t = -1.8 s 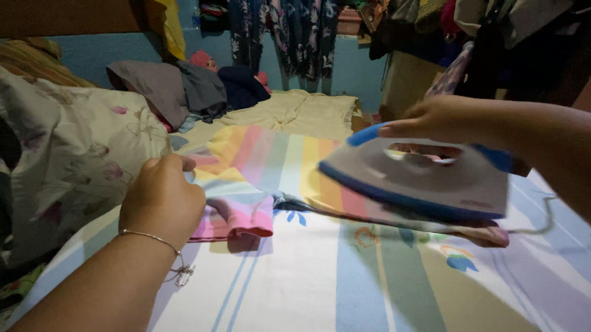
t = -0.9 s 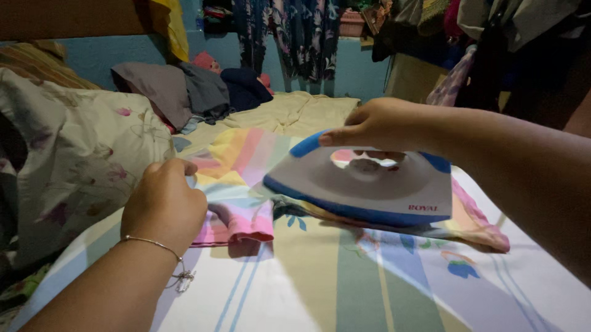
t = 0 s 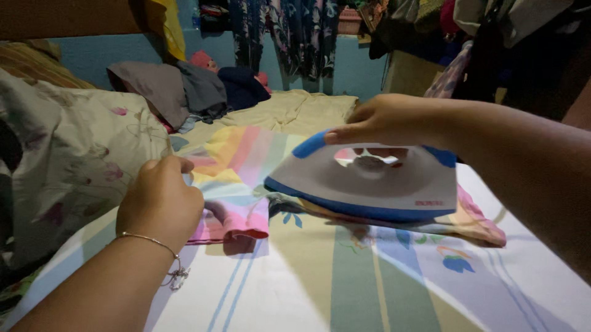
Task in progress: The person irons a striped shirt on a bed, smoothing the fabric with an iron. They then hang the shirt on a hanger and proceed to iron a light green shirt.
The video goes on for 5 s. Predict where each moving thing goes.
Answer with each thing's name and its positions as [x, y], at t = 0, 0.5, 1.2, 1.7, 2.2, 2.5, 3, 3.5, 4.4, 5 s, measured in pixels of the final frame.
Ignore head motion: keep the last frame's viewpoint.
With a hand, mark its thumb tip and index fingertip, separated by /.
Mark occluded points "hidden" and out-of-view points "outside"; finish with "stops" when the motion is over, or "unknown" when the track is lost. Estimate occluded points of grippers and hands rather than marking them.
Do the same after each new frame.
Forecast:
white and blue clothes iron: [372, 180] [438, 178] [372, 177] [436, 178] [359, 174] [392, 174] [419, 180] [364, 171] [347, 171] [435, 177]
rainbow striped shirt: [266, 166] [308, 175] [264, 165] [308, 175] [253, 164] [300, 177] [298, 171] [275, 177] [254, 184] [306, 176]
left hand: [181, 190]/[185, 169] [181, 190]/[185, 169] [181, 190]/[184, 169] [183, 188]/[186, 167] [183, 189]/[184, 169] [183, 189]/[186, 168] [184, 184]/[185, 167] [178, 187]/[183, 168] [173, 181]/[175, 164] [247, 172]/[253, 164]
right hand: [325, 140]/[355, 153] [390, 133]/[409, 151] [327, 138]/[362, 155] [391, 131]/[409, 145] [318, 137]/[350, 151] [355, 137]/[378, 147] [372, 141]/[395, 154] [325, 135]/[354, 145] [310, 138]/[344, 148] [392, 133]/[421, 149]

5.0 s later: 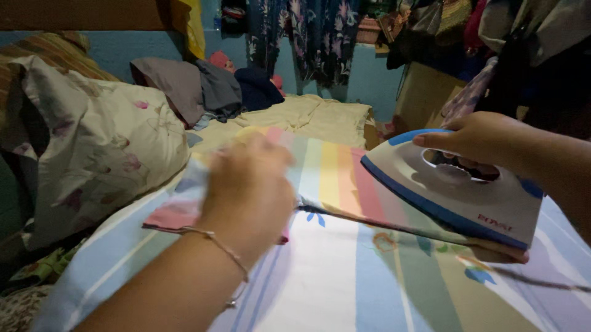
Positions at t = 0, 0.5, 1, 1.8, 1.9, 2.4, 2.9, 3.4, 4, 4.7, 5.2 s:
white and blue clothes iron: [457, 191] [454, 191] [450, 185] [429, 166] [434, 167] [438, 184] [450, 179] [434, 185] [410, 231] [402, 194] [401, 215]
rainbow striped shirt: [332, 180] [359, 177] [353, 170] [343, 172] [345, 173] [346, 174] [361, 175] [323, 185] [273, 179] [272, 189] [262, 193]
left hand: [275, 171]/[281, 164] [328, 167]/[329, 165] [343, 209]/[325, 199] [361, 225]/[356, 192] [358, 228]/[349, 203] [342, 206]/[334, 199] [366, 214]/[351, 220] [226, 168]/[214, 155] [239, 172]/[238, 151] [257, 211]/[249, 175] [207, 187]/[207, 190]
right hand: [417, 144]/[444, 161] [415, 143]/[434, 159] [413, 133]/[439, 156] [418, 104]/[435, 136] [422, 103]/[437, 135] [432, 121]/[443, 148] [471, 121]/[476, 157] [424, 131]/[439, 152] [373, 178]/[373, 156] [375, 137]/[378, 134] [371, 147]/[366, 131]

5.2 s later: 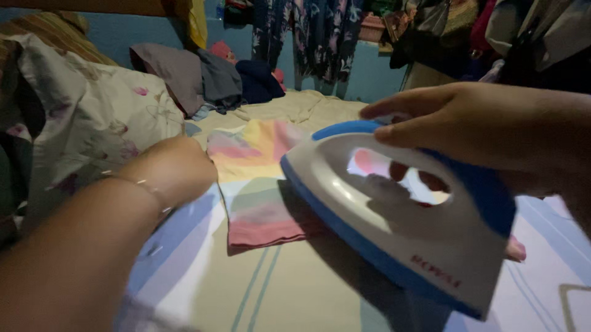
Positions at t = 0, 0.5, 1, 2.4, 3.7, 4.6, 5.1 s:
white and blue clothes iron: [406, 210] [344, 203] [339, 214] [336, 201] [343, 236] [323, 203] [393, 226]
rainbow striped shirt: [270, 180] [244, 181] [236, 157] [227, 175] [248, 153] [224, 148] [260, 169]
left hand: [209, 175]/[208, 178] [217, 148]/[205, 139] [210, 157]/[216, 143] [212, 162]/[218, 139] [194, 152]/[204, 139] [216, 157]/[228, 141] [214, 174]/[218, 159]
right hand: [380, 139]/[375, 124] [310, 147]/[307, 131] [294, 159]/[285, 135] [297, 148]/[290, 129] [310, 190]/[293, 155] [285, 155]/[278, 135] [343, 162]/[346, 145]

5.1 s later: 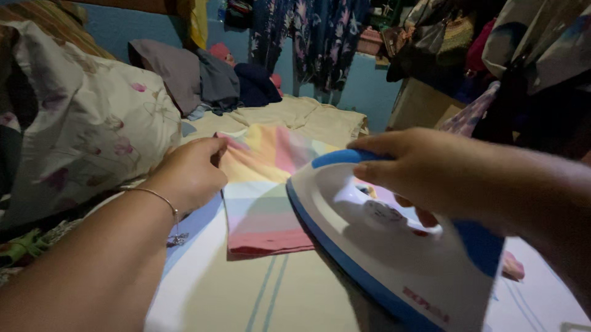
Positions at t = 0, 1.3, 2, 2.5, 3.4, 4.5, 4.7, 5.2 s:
white and blue clothes iron: [399, 238] [320, 204] [338, 214] [324, 203] [330, 201] [320, 203] [363, 243] [380, 227]
rainbow striped shirt: [272, 175] [236, 212] [249, 159] [246, 213] [244, 206] [236, 215] [256, 161] [265, 186]
left hand: [217, 177]/[221, 162] [204, 162]/[204, 153] [221, 164]/[216, 136] [220, 139]/[228, 142] [216, 132]/[230, 151] [199, 137]/[202, 139] [204, 145]/[207, 144] [220, 161]/[217, 146]
right hand: [353, 173]/[354, 156] [284, 157]/[281, 134] [301, 171]/[292, 143] [287, 157]/[287, 133] [295, 159]/[297, 136] [281, 162]/[277, 142] [318, 193]/[311, 163] [338, 173]/[342, 158]

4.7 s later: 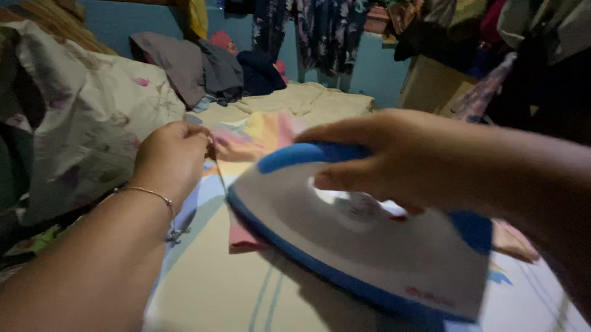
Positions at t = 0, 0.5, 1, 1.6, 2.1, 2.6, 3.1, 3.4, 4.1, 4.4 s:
white and blue clothes iron: [365, 231] [379, 217] [404, 220] [352, 201] [359, 226] [359, 231] [307, 178] [350, 218] outside outside
rainbow striped shirt: [254, 152] [265, 176] [265, 172] [241, 186] [262, 152] [259, 147] [237, 197] [249, 142] [390, 183] [388, 185]
left hand: [202, 139]/[206, 138] [220, 154]/[216, 139] [216, 159]/[221, 142] [215, 159]/[224, 134] [211, 166]/[220, 138] [214, 160]/[213, 131] [210, 154]/[211, 126] [202, 154]/[211, 132] [311, 210]/[306, 174] [320, 178]/[316, 164]
right hand: [316, 182]/[309, 151] [337, 160]/[342, 144] [355, 163]/[350, 147] [311, 159]/[307, 136] [326, 198]/[304, 153] [312, 191]/[302, 158] [263, 128]/[274, 124] [309, 160]/[302, 149] [563, 160]/outside [548, 179]/outside

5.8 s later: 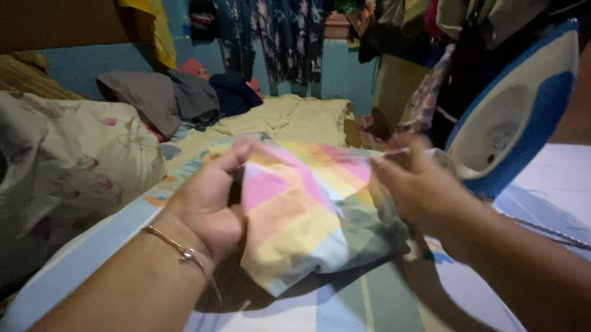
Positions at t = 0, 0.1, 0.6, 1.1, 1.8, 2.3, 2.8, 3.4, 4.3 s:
white and blue clothes iron: [513, 113] [513, 113] [513, 113] [513, 113] [513, 113] [513, 113] [513, 113] [368, 140] [354, 177]
rainbow striped shirt: [319, 207] [308, 199] [323, 203] [331, 196] [306, 208] [327, 203] [308, 214] [298, 216] [276, 221]
left hand: [248, 151]/[273, 157] [260, 153]/[287, 153] [211, 149]/[235, 148] [223, 116]/[249, 123] [194, 160]/[201, 170] [244, 178]/[203, 139] [183, 201]/[166, 182] [193, 177]/[118, 137] [177, 185]/[107, 152]
right hand: [375, 169]/[383, 154] [345, 182]/[348, 172] [398, 187]/[393, 187] [401, 195]/[386, 174] [405, 200]/[394, 179] [450, 193]/[435, 189] [504, 168]/[537, 185] [368, 106]/[373, 101] [339, 137]/[342, 135]

